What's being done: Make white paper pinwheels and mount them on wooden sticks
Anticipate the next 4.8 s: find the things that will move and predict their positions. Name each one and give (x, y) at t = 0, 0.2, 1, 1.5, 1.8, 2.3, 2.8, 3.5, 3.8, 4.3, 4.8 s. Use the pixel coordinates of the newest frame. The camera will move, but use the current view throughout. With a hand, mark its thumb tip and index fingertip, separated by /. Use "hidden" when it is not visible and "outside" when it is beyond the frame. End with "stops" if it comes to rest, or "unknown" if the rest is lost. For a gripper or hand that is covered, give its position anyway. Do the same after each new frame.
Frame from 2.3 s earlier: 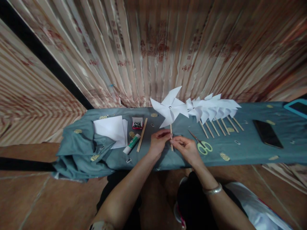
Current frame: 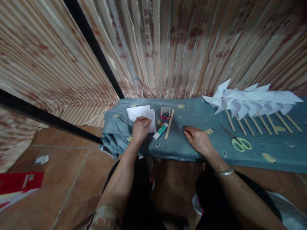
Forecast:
square sheet of white paper: (139, 113) (140, 113) (142, 118) (143, 118) (145, 107) (192, 133) (198, 132) (194, 128) (191, 128) stops
left hand: (150, 123)/(153, 122) (149, 127)/(150, 121) (146, 125)/(148, 125) (145, 124)/(146, 127) (142, 118)/(142, 116) (195, 147)/(197, 147) (194, 141)/(194, 137) (185, 140)/(190, 133) (192, 154)/(195, 140) (192, 156)/(193, 140) (192, 157)/(193, 141)
right hand: (185, 132)/(183, 129) (185, 131)/(183, 128) (185, 130)/(183, 128) (185, 130)/(183, 129) (188, 127)/(185, 124) (210, 144)/(202, 132) (206, 142)/(201, 138) (199, 127)/(198, 127) stops

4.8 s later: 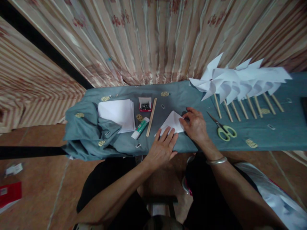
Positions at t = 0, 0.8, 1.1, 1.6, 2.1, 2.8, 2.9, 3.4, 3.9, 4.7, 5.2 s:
square sheet of white paper: (173, 123) (177, 123) (176, 123) (177, 123) (176, 124) (175, 123) (177, 123) (191, 114) (183, 121) (183, 138) (181, 131)
left hand: (176, 153)/(177, 135) (175, 151)/(177, 135) (175, 151)/(178, 135) (174, 152)/(177, 135) (169, 156)/(172, 139) (165, 159)/(168, 143) (166, 158)/(169, 141) (181, 140)/(192, 126) (182, 133)/(182, 132) (172, 152)/(175, 149) (167, 137)/(169, 134)
right hand: (181, 118)/(181, 118) (198, 125)/(205, 114) (198, 127)/(200, 118) (194, 125)/(193, 118) (200, 127)/(197, 121) (191, 126)/(190, 123) (193, 125)/(193, 124) (198, 133)/(196, 133) (199, 137)/(189, 128) (198, 151)/(190, 145) (195, 134)/(192, 129)

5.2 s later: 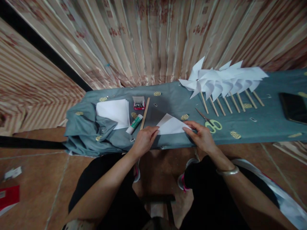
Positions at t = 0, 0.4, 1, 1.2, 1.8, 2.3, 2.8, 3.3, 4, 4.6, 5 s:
left hand: (158, 132)/(160, 129) (157, 131)/(158, 124) (159, 135)/(159, 142) (158, 131)/(159, 135) (172, 141)/(176, 129) (173, 144)/(173, 129) (174, 144)/(172, 129) (174, 146)/(172, 128) (171, 145)/(173, 128) (152, 155)/(154, 138) (152, 155)/(154, 138)
right hand: (184, 128)/(182, 124) (184, 127)/(183, 123) (183, 134)/(183, 139) (182, 129)/(183, 132) (181, 126)/(185, 131) (181, 125)/(184, 130) (181, 125)/(184, 129) (177, 128)/(181, 118) (191, 131)/(192, 121) (191, 132)/(190, 123) (196, 133)/(192, 122)

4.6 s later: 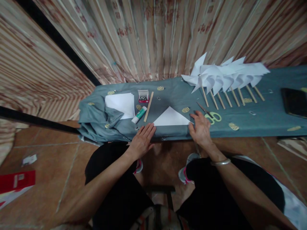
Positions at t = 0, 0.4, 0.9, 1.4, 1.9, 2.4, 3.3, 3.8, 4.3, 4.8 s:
square sheet of white paper: (171, 118) (171, 118) (169, 117) (169, 118) (169, 117) (172, 105) (178, 111) (173, 103) (160, 93) (153, 88)
green-handled scissors: (210, 114) (210, 114) (210, 114) (210, 114) (210, 114) (210, 114) (210, 114) (207, 113) (189, 108) (175, 121)
left hand: (154, 143)/(156, 128) (154, 143)/(156, 127) (154, 143)/(155, 127) (154, 144)/(155, 128) (155, 143)/(155, 127) (152, 109)/(145, 99) (169, 113)/(166, 112) (163, 106)/(160, 103) (150, 96)/(147, 93) (142, 94)/(140, 91)
right hand: (190, 123)/(190, 115) (195, 124)/(192, 114) (183, 118)/(181, 116) (182, 118)/(181, 115) (182, 115)/(180, 115) (186, 105)/(185, 106) (210, 106)/(206, 103) (209, 117)/(210, 114) (191, 112)/(189, 109) (174, 125)/(167, 121)

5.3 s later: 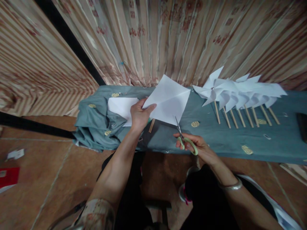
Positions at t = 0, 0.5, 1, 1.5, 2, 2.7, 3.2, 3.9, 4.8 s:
square sheet of white paper: (169, 100) (171, 102) (170, 102) (170, 101) (170, 101) (174, 106) (177, 109) stops
left hand: (156, 105)/(154, 101) (158, 106)/(156, 101) (158, 105)/(155, 101) (157, 105)/(155, 101) (158, 106)/(155, 101) (162, 109)/(160, 104) (164, 112)/(163, 106) stops
right hand: (182, 144)/(173, 137) (182, 144)/(174, 137) (181, 144)/(174, 137) (179, 143)/(173, 137) (179, 142)/(174, 137) (181, 141)/(175, 137) (180, 140)/(180, 143) (181, 140)/(181, 143) (180, 140)/(182, 143)

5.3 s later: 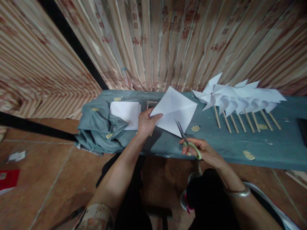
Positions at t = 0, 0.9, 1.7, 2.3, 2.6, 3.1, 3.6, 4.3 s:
square sheet of white paper: (175, 111) (186, 137) (185, 116) (184, 116) (176, 104) (175, 102) (177, 103) (178, 105)
green-handled scissors: (187, 142) (210, 130) (211, 118) (207, 121) (194, 134) (186, 143) (187, 141) (188, 141)
left hand: (163, 114)/(161, 110) (177, 131)/(177, 122) (187, 125)/(181, 115) (178, 114)/(173, 113) (168, 105)/(166, 105) (166, 103)/(164, 103) (167, 104)/(166, 104) (168, 104)/(166, 105)
right hand: (185, 149)/(180, 145) (200, 138)/(201, 131) (196, 122)/(201, 119) (193, 124)/(197, 121) (187, 137)/(184, 133) (181, 147)/(178, 147) (182, 145)/(179, 147) (183, 144)/(181, 146)

